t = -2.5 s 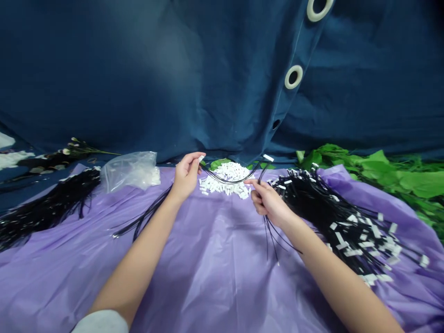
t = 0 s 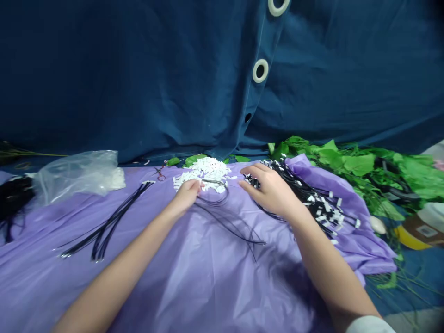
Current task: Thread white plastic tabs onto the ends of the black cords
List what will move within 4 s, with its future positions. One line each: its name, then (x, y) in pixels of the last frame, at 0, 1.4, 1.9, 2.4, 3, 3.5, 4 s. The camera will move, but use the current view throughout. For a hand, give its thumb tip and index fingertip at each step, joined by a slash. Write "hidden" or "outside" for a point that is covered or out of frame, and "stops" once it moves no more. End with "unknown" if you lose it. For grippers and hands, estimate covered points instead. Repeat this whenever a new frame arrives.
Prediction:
cream earbud case: (377, 225) (404, 215) outside outside outside outside outside
left hand: (200, 182)/(205, 188) outside outside unknown
right hand: (241, 182)/(241, 176) (386, 216)/(407, 210) outside outside outside outside outside

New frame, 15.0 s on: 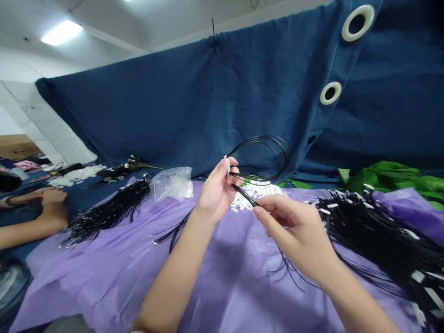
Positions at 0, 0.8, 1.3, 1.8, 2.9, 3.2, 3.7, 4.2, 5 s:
black cord bundle with white end tabs: (253, 182) (251, 197) (250, 200) (256, 204) (249, 195) (249, 193) (256, 202) (258, 204) (260, 207)
left hand: (227, 158)/(235, 164) (229, 161)/(235, 171) (231, 165)/(238, 172) (235, 165)/(241, 176) (224, 161)/(229, 175) (225, 161)/(230, 174) (232, 163)/(237, 176) (238, 164)/(241, 177) (235, 166)/(240, 178)
right hand: (259, 209)/(256, 211) (260, 225)/(256, 228) (255, 226)/(254, 230) (264, 216)/(268, 226) (253, 244)/(254, 262) (254, 239)/(255, 250) (252, 217)/(253, 226) (254, 218)/(250, 213) (252, 221)/(244, 213)

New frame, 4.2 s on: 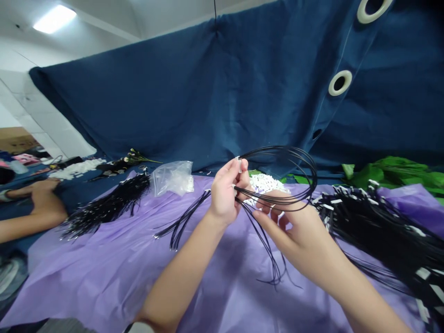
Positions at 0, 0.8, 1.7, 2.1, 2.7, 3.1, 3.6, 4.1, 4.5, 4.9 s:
black cord bundle with white end tabs: (262, 199) (265, 202) (257, 189) (268, 199) (272, 210) (273, 213) (271, 216) (270, 217) (265, 200) (268, 194)
left hand: (241, 156)/(244, 171) (238, 158)/(244, 172) (235, 155)/(240, 165) (244, 159)/(247, 165) (259, 166)/(258, 173) (261, 168)/(262, 176) (268, 172)/(265, 179) (269, 173)/(265, 182) (255, 166)/(253, 174) (246, 166)/(246, 172)

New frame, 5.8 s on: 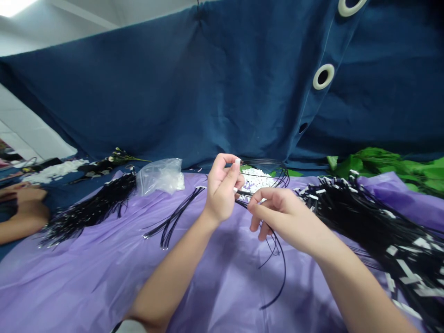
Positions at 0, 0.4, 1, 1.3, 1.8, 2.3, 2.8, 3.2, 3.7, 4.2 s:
black cord bundle with white end tabs: (255, 196) (255, 197) (255, 190) (263, 199) (265, 210) (262, 211) stops
left hand: (240, 161)/(237, 167) (240, 159)/(236, 165) (235, 157)/(232, 164) (244, 162)/(241, 169) (253, 169)/(250, 175) (254, 170)/(251, 178) stops
right hand: (249, 209)/(251, 216) (260, 209)/(262, 216) (439, 129)/(396, 131) (395, 139)/(360, 130) (274, 185)/(266, 185) (269, 184)/(264, 185) stops

